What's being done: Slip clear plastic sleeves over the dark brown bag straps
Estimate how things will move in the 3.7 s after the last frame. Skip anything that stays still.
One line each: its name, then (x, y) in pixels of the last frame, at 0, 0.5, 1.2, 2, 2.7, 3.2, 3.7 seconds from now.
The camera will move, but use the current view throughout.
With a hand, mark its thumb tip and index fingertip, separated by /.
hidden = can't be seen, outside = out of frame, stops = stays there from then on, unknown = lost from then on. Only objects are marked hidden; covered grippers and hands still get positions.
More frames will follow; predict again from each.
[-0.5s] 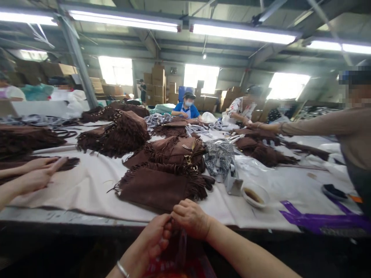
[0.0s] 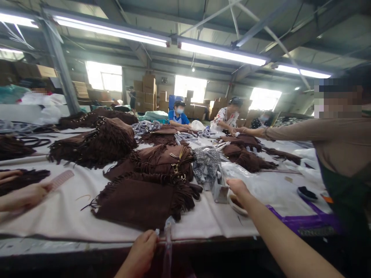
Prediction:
brown fringed bag with wrist strap: (141, 202) (139, 202) (154, 200) (154, 200) (151, 206) stops
clear plastic strap sleeve: (168, 246) (168, 251) (166, 259) (159, 269) (158, 265) (158, 269) (156, 264)
left hand: (160, 231)/(155, 242) (161, 233)/(157, 243) (154, 243)/(156, 253) (147, 256)/(150, 250) (152, 248)/(150, 267) (151, 256)/(152, 272) (150, 266)/outside

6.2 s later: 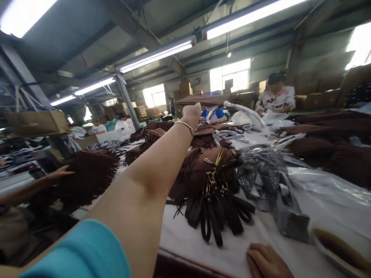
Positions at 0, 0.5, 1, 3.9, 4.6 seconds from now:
brown fringed bag with wrist strap: (206, 168) (206, 167) (204, 169) hidden (202, 177)

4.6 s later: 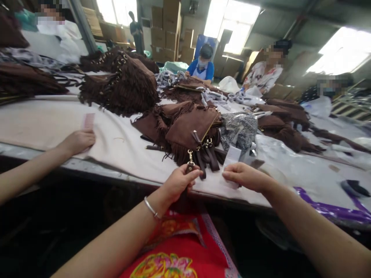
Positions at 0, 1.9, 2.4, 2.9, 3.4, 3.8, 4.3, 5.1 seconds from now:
brown fringed bag with wrist strap: (193, 128) (200, 125) (198, 125) (196, 126) (194, 125) (195, 128) (191, 131) (194, 125)
clear plastic strap sleeve: (232, 164) (196, 180) (195, 182) (193, 183) (193, 179) (201, 193) (194, 190) (187, 187)
large translucent plastic bag: (277, 157) (315, 131) (295, 144) (280, 154) (277, 147) (289, 159) stops
left hand: (200, 171)/(197, 171) (201, 171)/(191, 177) unknown
right hand: (222, 172)/(230, 180) outside unknown

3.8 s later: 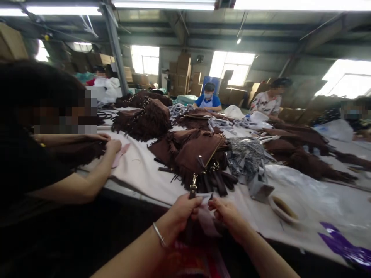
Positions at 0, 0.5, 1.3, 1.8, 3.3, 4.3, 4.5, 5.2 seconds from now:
clear plastic strap sleeve: (207, 216) (201, 213) (194, 209) (200, 207) (208, 228) (211, 242) stops
left hand: (204, 199)/(199, 200) (199, 201)/(197, 203) (202, 198)/(195, 203) (203, 196)/(196, 201) (201, 221)/(202, 221) (209, 213)/(212, 212) (211, 220)/(211, 219) (199, 181)/(201, 182)
right hand: (213, 196)/(210, 209) (202, 194)/(204, 199) (278, 195)/(294, 191) unknown

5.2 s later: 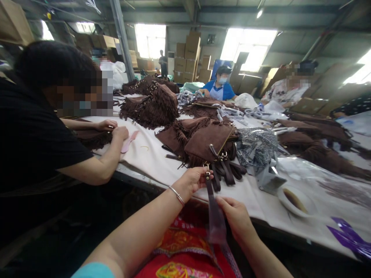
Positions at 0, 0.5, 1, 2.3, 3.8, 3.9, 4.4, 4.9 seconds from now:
clear plastic strap sleeve: (217, 224) (216, 215) (213, 213) (215, 196) (204, 201) (196, 202) (195, 199) (195, 213)
left hand: (208, 169)/(210, 170) (207, 166)/(205, 169) (209, 164)/(208, 169) (211, 166)/(207, 169) (202, 158)/(197, 155) (202, 173)/(200, 175) (204, 175)/(206, 181) (206, 176)/(205, 184)
right hand: (217, 198)/(213, 202) (209, 176)/(207, 180) (209, 199)/(208, 205) unknown

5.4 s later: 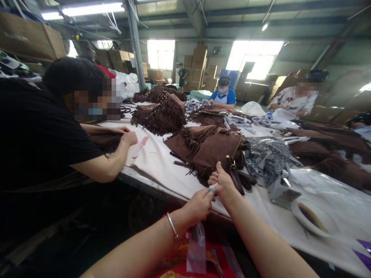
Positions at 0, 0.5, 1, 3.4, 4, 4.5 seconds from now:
brown fringed bag with wrist strap: (219, 151) (216, 150) (217, 152) (217, 152) (214, 152) (211, 154)
clear plastic strap sleeve: (200, 232) (198, 229) (202, 231) (203, 207) (195, 218) (200, 202)
left hand: (214, 189)/(214, 198) (214, 186)/(214, 195) (214, 187)/(217, 192) (216, 185)/(212, 193) (208, 191)/(210, 196) (201, 195)/(204, 195)
right hand: (219, 161)/(220, 173) (225, 170)/(218, 175) (209, 176)/(209, 181) (293, 195)/(292, 199) (214, 191)/(217, 201) (205, 188)/(208, 194)

